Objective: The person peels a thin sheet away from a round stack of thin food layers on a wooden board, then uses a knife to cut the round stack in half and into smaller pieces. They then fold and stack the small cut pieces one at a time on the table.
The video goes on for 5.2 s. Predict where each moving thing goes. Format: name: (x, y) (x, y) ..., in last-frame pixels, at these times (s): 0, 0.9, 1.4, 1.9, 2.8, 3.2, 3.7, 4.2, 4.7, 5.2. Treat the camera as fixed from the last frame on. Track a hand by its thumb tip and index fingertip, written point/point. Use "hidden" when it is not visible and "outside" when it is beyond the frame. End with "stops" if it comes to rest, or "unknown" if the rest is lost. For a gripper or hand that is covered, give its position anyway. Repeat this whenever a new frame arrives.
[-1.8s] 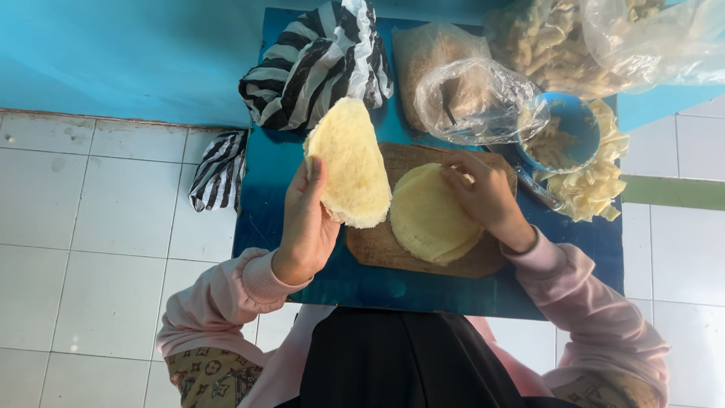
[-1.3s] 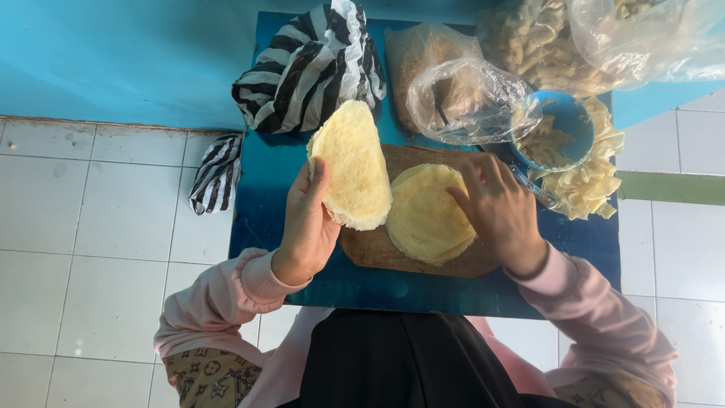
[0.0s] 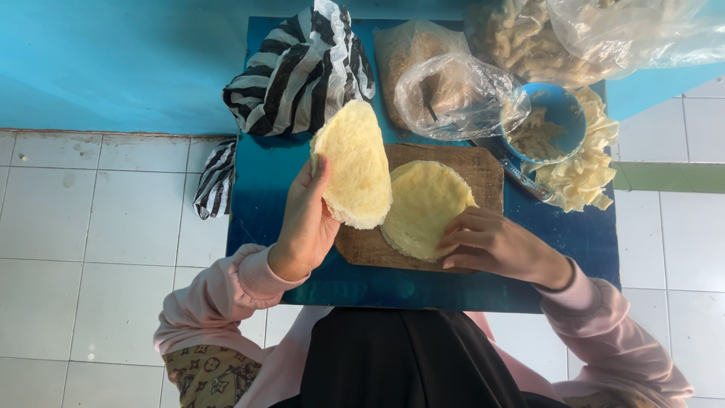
bunch of thin yellow wrappers: (355, 165) (364, 138) (371, 134) (372, 130) (392, 138) (390, 134) (390, 136) (389, 133) stops
left hand: (318, 157)/(344, 138) (325, 135)/(350, 115) (336, 126)/(360, 109) (331, 125)/(360, 101) (386, 186)/(392, 134) (382, 185)/(388, 129) (380, 179)/(388, 128) (378, 175)/(387, 126) (375, 164)/(388, 116) (370, 165)/(391, 125)
right hand: (449, 264)/(443, 249) (416, 191)/(416, 181) (413, 195)/(391, 166) (412, 162)/(428, 139) (400, 207)/(406, 181) (399, 197)/(397, 180) (400, 194)/(401, 176) (398, 176)/(403, 163) (395, 175)/(401, 153) (384, 170)/(389, 141)

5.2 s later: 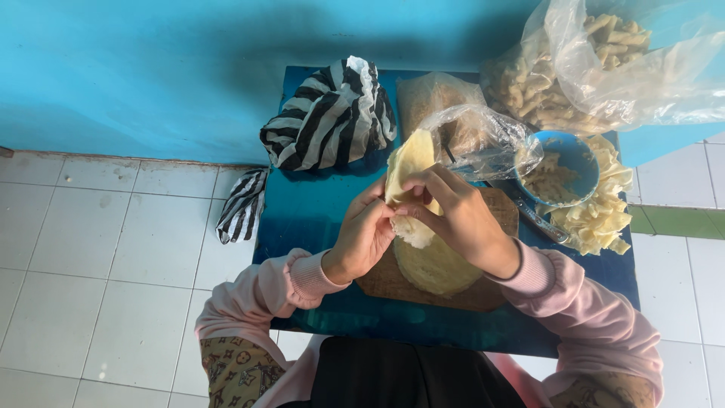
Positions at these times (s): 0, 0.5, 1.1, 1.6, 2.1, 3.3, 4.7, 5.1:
bunch of thin yellow wrappers: (406, 179) (403, 182) (402, 180) (404, 184) (398, 184) (407, 179) (359, 179) (359, 179)
thin round yellow wrapper: hidden hidden hidden hidden (421, 177) (479, 137) (440, 242) (438, 246)
left hand: (391, 207)/(411, 171) (378, 190)/(400, 169) (395, 191)/(406, 167) (389, 187)/(405, 166) (380, 180)/(397, 159) (359, 186)/(385, 162) (319, 183)/(348, 161) (320, 184)/(347, 162)
right hand: (403, 213)/(409, 187) (413, 201)/(418, 192) (407, 203)/(410, 170) (408, 205)/(408, 178) (432, 173)/(427, 166) (538, 92)/(537, 95) (446, 210)/(455, 202) (426, 229)/(417, 219)

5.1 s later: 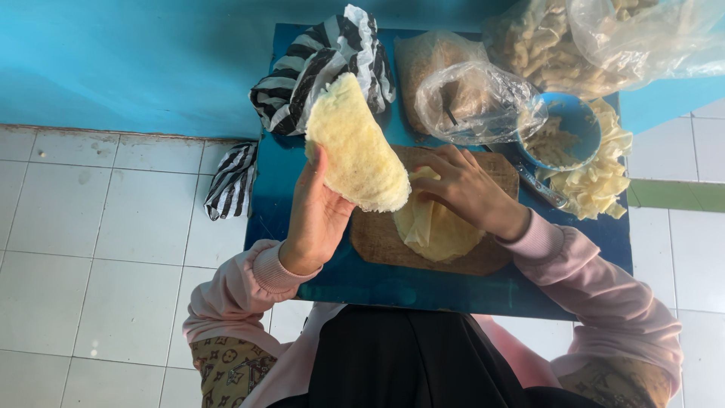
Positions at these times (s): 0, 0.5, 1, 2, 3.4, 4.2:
bunch of thin yellow wrappers: (356, 146) (359, 150) (359, 155) (367, 161) (392, 160) (396, 160)
left hand: (314, 152)/(342, 129) (320, 154)/(348, 135) (320, 156)/(349, 138) (330, 158)/(357, 145) (377, 200)/(392, 165) (390, 207)/(402, 176)
right hand: (425, 199)/(416, 190) (436, 190)/(435, 172) (451, 273)/(449, 256) (453, 190)/(458, 182) (402, 226)/(403, 207) (400, 223)/(403, 201)

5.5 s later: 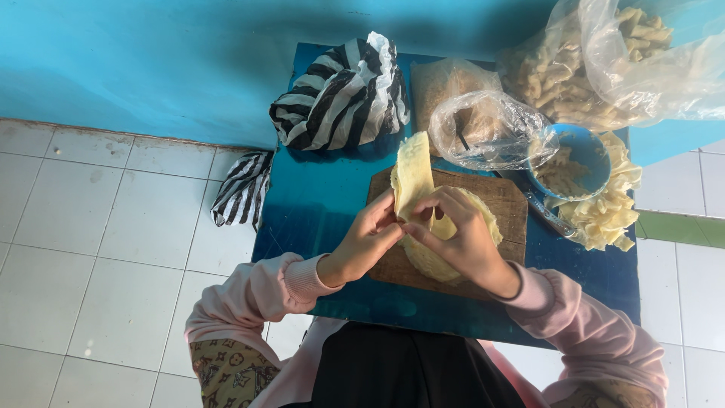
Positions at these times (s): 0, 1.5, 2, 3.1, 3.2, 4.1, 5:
bunch of thin yellow wrappers: (412, 181) (410, 183) (415, 185) (410, 185) (413, 183) (420, 187) (430, 194)
thin round yellow wrapper: hidden hidden hidden (427, 192) (427, 192) (462, 162) (549, 155)
left hand: (405, 226)/(420, 194) (402, 214)/(412, 178) (409, 229)/(417, 190) (411, 218)/(417, 198) (415, 207)/(419, 185) (389, 176)/(413, 167) (380, 200)/(402, 191)
right hand: (409, 228)/(417, 211) (422, 211)/(426, 202) (411, 222)/(430, 202) (422, 195)/(425, 180) (422, 191)/(429, 178) (495, 137)/(498, 139) (630, 104)/(623, 111)

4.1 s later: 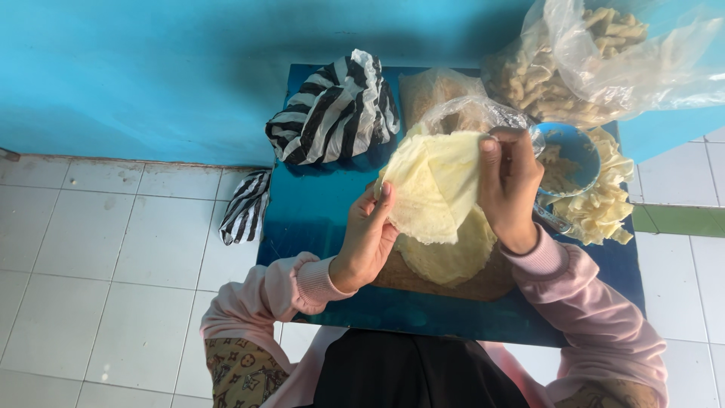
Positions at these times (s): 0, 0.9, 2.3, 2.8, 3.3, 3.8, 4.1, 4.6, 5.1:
bunch of thin yellow wrappers: (417, 195) (428, 201) (386, 208) (442, 189) (435, 183) (435, 191) (435, 199) (432, 197) (437, 207)
thin round yellow wrapper: (457, 168) (546, 152) (446, 238) (450, 248) stops
thin round yellow wrapper: hidden hidden hidden hidden hidden (456, 187) (466, 185) (474, 195) (477, 179)
left hand: (385, 187)/(409, 176) (378, 210)/(400, 200) (357, 200)/(374, 188) (407, 194)/(435, 193) (424, 201)/(437, 189) (427, 203)/(439, 188) (419, 205)/(434, 189) (416, 205)/(432, 188) (420, 210)/(436, 195)
right hand: (486, 141)/(490, 143) (617, 98)/(612, 105) (457, 210)/(462, 191) (431, 246)/(434, 220) (443, 222)/(448, 211) (473, 176)/(450, 175) (466, 172)/(466, 171) (477, 157)/(450, 178) (481, 153)/(484, 158)

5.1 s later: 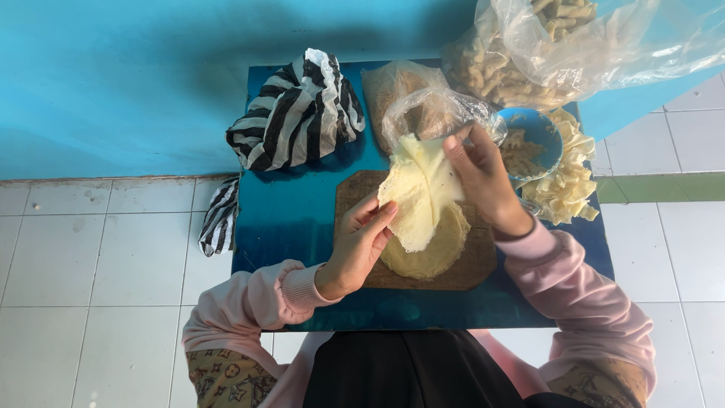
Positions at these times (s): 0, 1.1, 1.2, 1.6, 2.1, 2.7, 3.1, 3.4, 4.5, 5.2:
bunch of thin yellow wrappers: (408, 199) (317, 222) (301, 219) (302, 221) (316, 221) (383, 200) (407, 168) (409, 163) (412, 184) (401, 195)
thin round yellow wrapper: (438, 171) (451, 142) (452, 102) (410, 246) (411, 232) (419, 244) stops
left hand: (391, 205)/(406, 188) (303, 242)/(310, 219) (293, 241)/(297, 216) (292, 238)/(296, 215) (302, 238)/(307, 214) (366, 224)/(382, 205) (405, 228)/(410, 175) (398, 216)/(409, 166) (398, 195)/(415, 165) (376, 191)/(405, 187)
right hand: (446, 142)/(450, 148) (460, 107)/(472, 100) (452, 115)/(465, 106) (422, 198)/(430, 190) (427, 197)/(435, 184) (392, 260)/(396, 239) (413, 219)/(421, 203) (412, 224)/(422, 194) (427, 188)/(418, 174) (407, 200)/(404, 185)

